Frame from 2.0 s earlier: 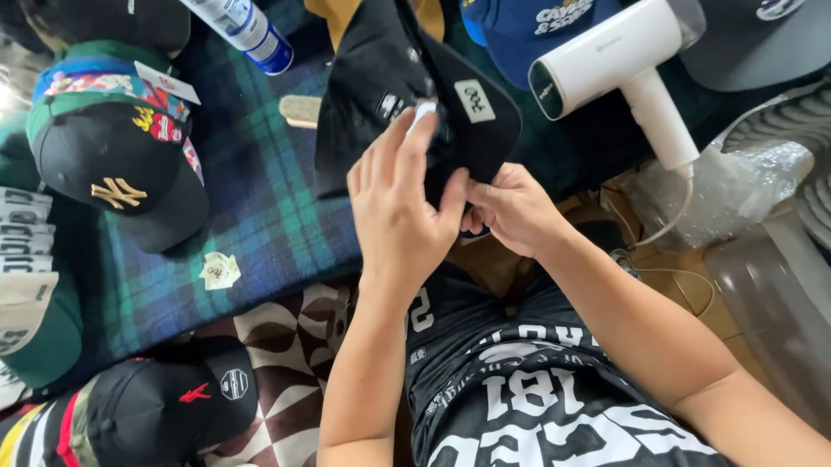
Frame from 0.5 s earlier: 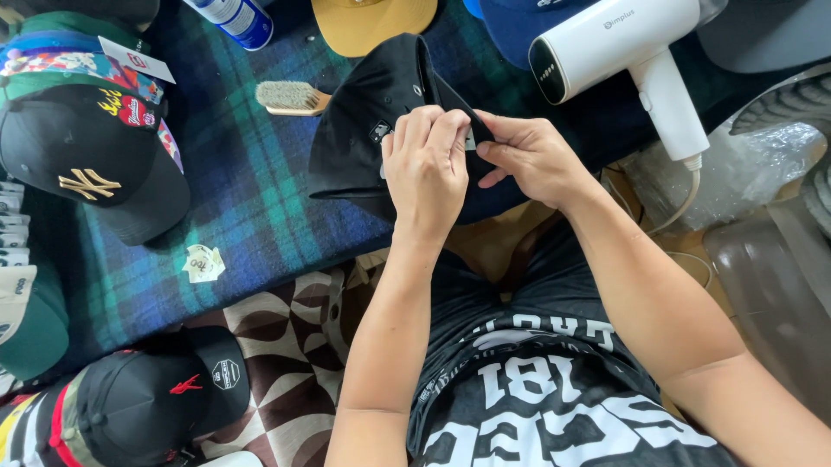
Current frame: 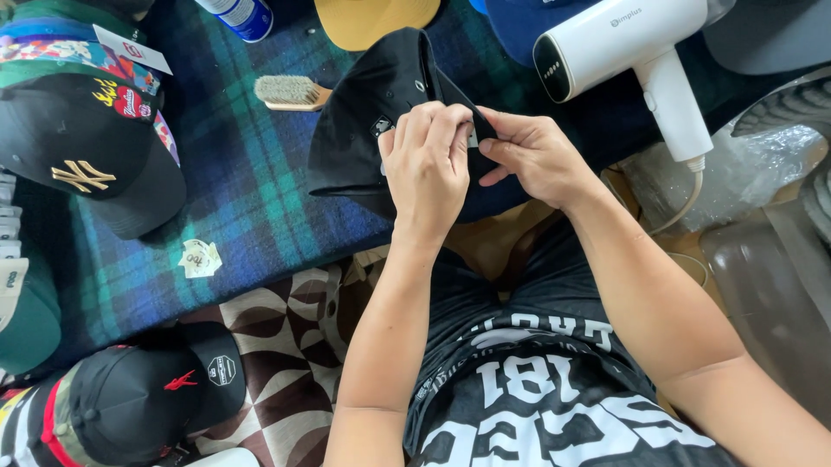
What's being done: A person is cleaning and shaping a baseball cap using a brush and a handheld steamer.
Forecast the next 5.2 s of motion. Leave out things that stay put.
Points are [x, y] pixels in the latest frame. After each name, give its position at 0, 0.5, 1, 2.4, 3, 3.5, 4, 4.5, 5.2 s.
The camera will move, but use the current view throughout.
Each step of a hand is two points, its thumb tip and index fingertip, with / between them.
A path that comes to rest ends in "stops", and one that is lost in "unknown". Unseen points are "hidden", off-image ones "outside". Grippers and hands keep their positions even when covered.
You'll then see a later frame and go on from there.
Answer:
black MLB baseball cap: [396, 114] [396, 113] [398, 112] [397, 140] [391, 140] [402, 143] [406, 125] [363, 109] [358, 107]
small white price sticker: [470, 135] [471, 133] [472, 133] [203, 241] [199, 251] [194, 261] stops
left hand: [472, 116]/[470, 112] [472, 118]/[462, 121] [454, 109]/[458, 127] [194, 247]/[171, 242] [258, 218]/[212, 207] [367, 153]/[368, 153] [392, 143]/[386, 149] [275, 124]/[337, 93] [331, 136]/[301, 83]
right hand: [488, 145]/[469, 106] [487, 145]/[467, 107] [479, 140]/[463, 104] [476, 143]/[457, 120] [466, 154]/[464, 131] [480, 153]/[477, 134] [475, 144]/[476, 129] [451, 139]/[463, 111] [652, 73]/[677, 35]

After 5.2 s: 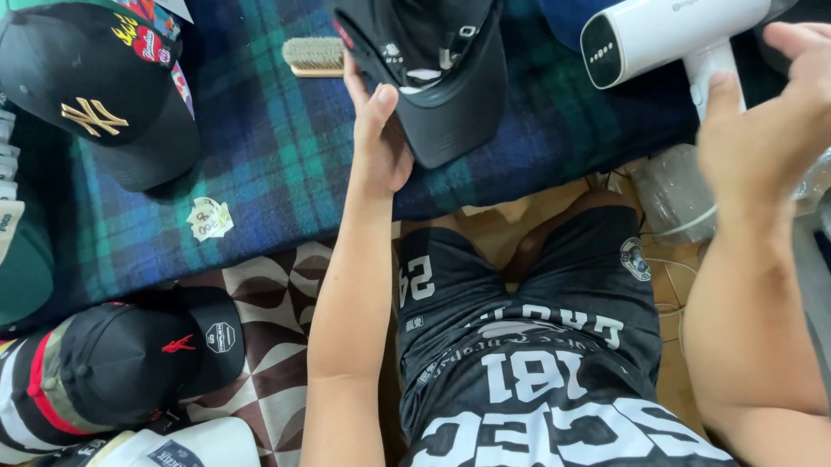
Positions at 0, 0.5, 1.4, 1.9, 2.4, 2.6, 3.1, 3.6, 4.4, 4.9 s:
black MLB baseball cap: [428, 67] [479, 60] [479, 60] [478, 61] [469, 69] [484, 67] [494, 73] [486, 90] [469, 93] [466, 96]
wooden bristle brush: [325, 57] [384, 64] [563, 77] [553, 103] [536, 123] [515, 153] [485, 168] [472, 189] [496, 173] [506, 164]
left hand: [388, 97]/[354, 39] [362, 68]/[351, 66] [328, 1]/[311, 18] [433, 69]/[416, 16] [449, 87]/[431, 14] [449, 92]/[429, 20] [447, 105]/[437, 13] [419, 88]/[427, 31] [396, 110]/[385, 69] [394, 123]/[379, 83]
right hand: [728, 74]/[771, 35] [535, 140]/[537, 110] [557, 124]/[572, 90] [567, 127]/[562, 88] [564, 136]/[559, 121] [549, 170]/[533, 164] [503, 198]/[496, 162] [506, 208]/[483, 184] [516, 203]/[508, 166] [534, 185]/[515, 155]

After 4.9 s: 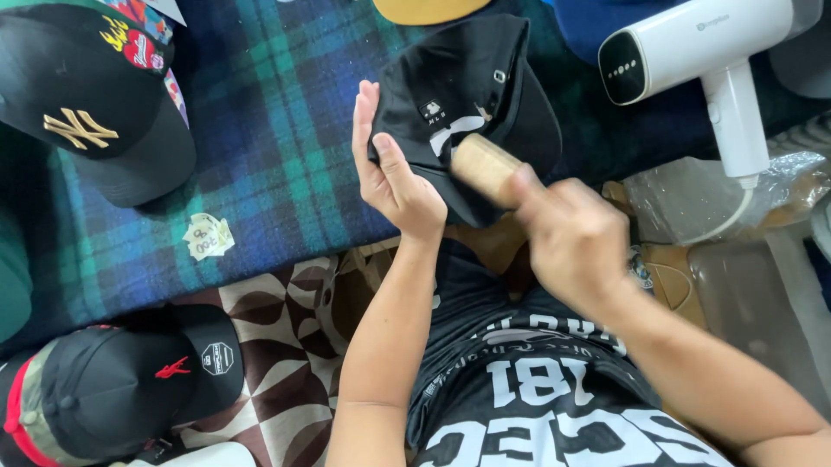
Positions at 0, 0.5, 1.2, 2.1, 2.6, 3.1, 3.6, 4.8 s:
black MLB baseball cap: [465, 112] [466, 110] [471, 106] [505, 96] [549, 97] [545, 104] stops
wooden bristle brush: [506, 182] [491, 203] [302, 201] [259, 175] stops
white handheld steamer: [708, 36] [708, 36] [708, 36] [807, 70] [730, 153] [681, 167] [670, 183] [659, 195]
left hand: [383, 139]/[366, 95] [375, 140]/[356, 96] [333, 179]/[304, 163] [428, 94]/[399, 42] [493, 90]/[462, 39] [528, 126]/[483, 60] stops
right hand: [535, 203]/[515, 172] [511, 229]/[502, 195] [555, 151]/[560, 151] [774, 160]/[766, 109] [689, 227]/[701, 203] [660, 223]/[674, 225] [656, 231]/[663, 224] [649, 239]/[650, 225]

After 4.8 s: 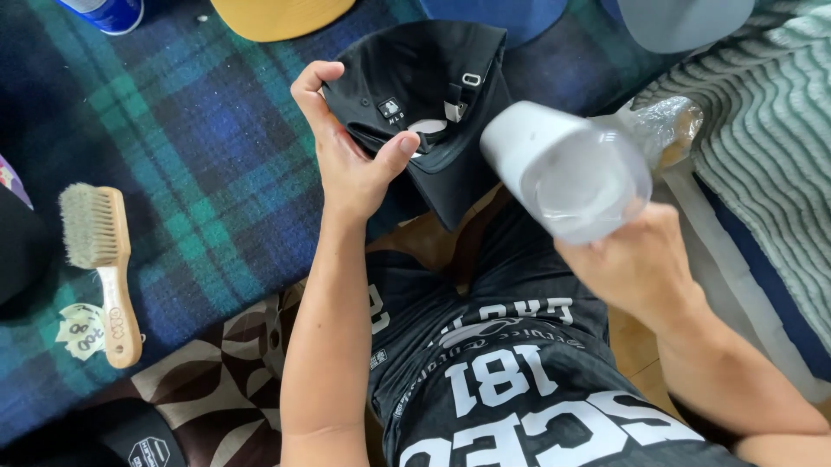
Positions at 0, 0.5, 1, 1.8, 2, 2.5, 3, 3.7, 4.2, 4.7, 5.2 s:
white handheld steamer: [566, 169] [556, 202] [558, 200] [556, 185] [580, 143] [567, 181] [558, 193] [536, 224] [550, 212] [552, 211] [543, 210]
left hand: [413, 132]/[338, 69] [408, 130]/[337, 69] [408, 130]/[337, 65] [401, 136]/[335, 71] [404, 132]/[335, 72] [406, 143]/[356, 119] [371, 182]/[353, 166] [379, 172]/[351, 165] [372, 178]/[350, 167] [369, 173]/[353, 166] [374, 168]/[353, 159]
right hand: [568, 218]/[565, 204] [561, 255]/[563, 237] [556, 253]/[555, 233] [561, 241]/[563, 219] [572, 203]/[575, 189] [558, 239]/[575, 199] [559, 256]/[564, 225] [546, 276]/[537, 275] [556, 273]/[552, 250] [561, 268]/[555, 251] [556, 262]/[554, 238]

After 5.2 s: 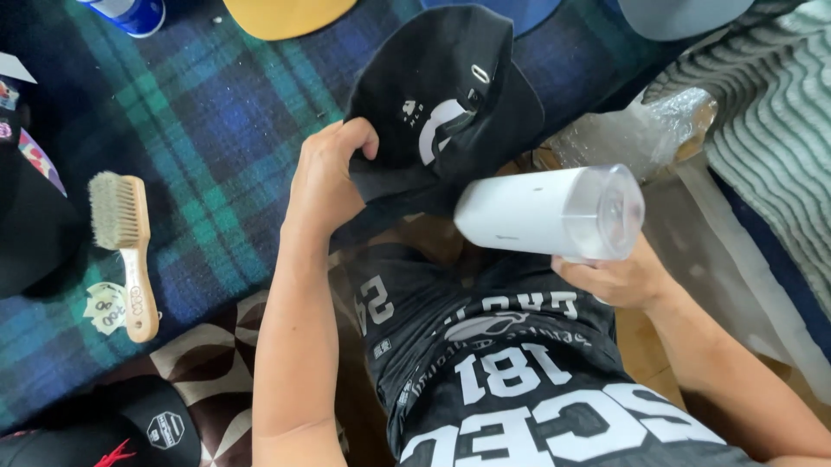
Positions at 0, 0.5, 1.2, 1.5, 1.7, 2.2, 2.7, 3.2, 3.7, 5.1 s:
white handheld steamer: [551, 213] [550, 204] [551, 206] [551, 207] [550, 203] [545, 202] [561, 198] [550, 207] [561, 114] [565, 192]
right hand: [563, 265]/[562, 241] [560, 258]/[560, 245] [565, 259]/[572, 214] [551, 255]/[570, 252] [563, 255]/[575, 209] [546, 253]/[568, 255] [574, 246]/[579, 215] [566, 245]/[577, 225] [566, 152]/[607, 140] [569, 264]/[566, 236]

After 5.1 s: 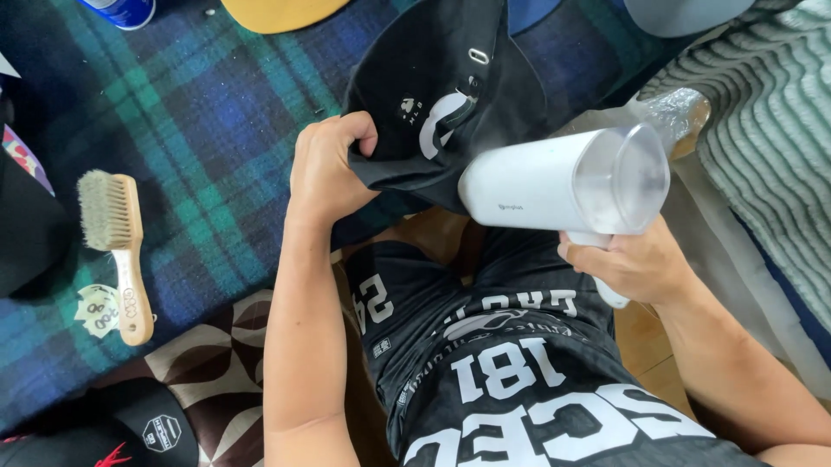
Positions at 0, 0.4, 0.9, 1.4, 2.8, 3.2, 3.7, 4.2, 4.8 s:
white handheld steamer: [566, 182] [545, 196] [541, 201] [547, 195] [580, 171] [586, 91] [570, 170] [581, 175] [582, 171]
right hand: [571, 255]/[568, 226] [545, 260]/[551, 264] [533, 260]/[542, 241] [543, 266]/[557, 253] [582, 221]/[601, 193] [578, 140]/[610, 118] [571, 249]/[566, 208] [587, 248]/[587, 224] [592, 222]/[616, 201]

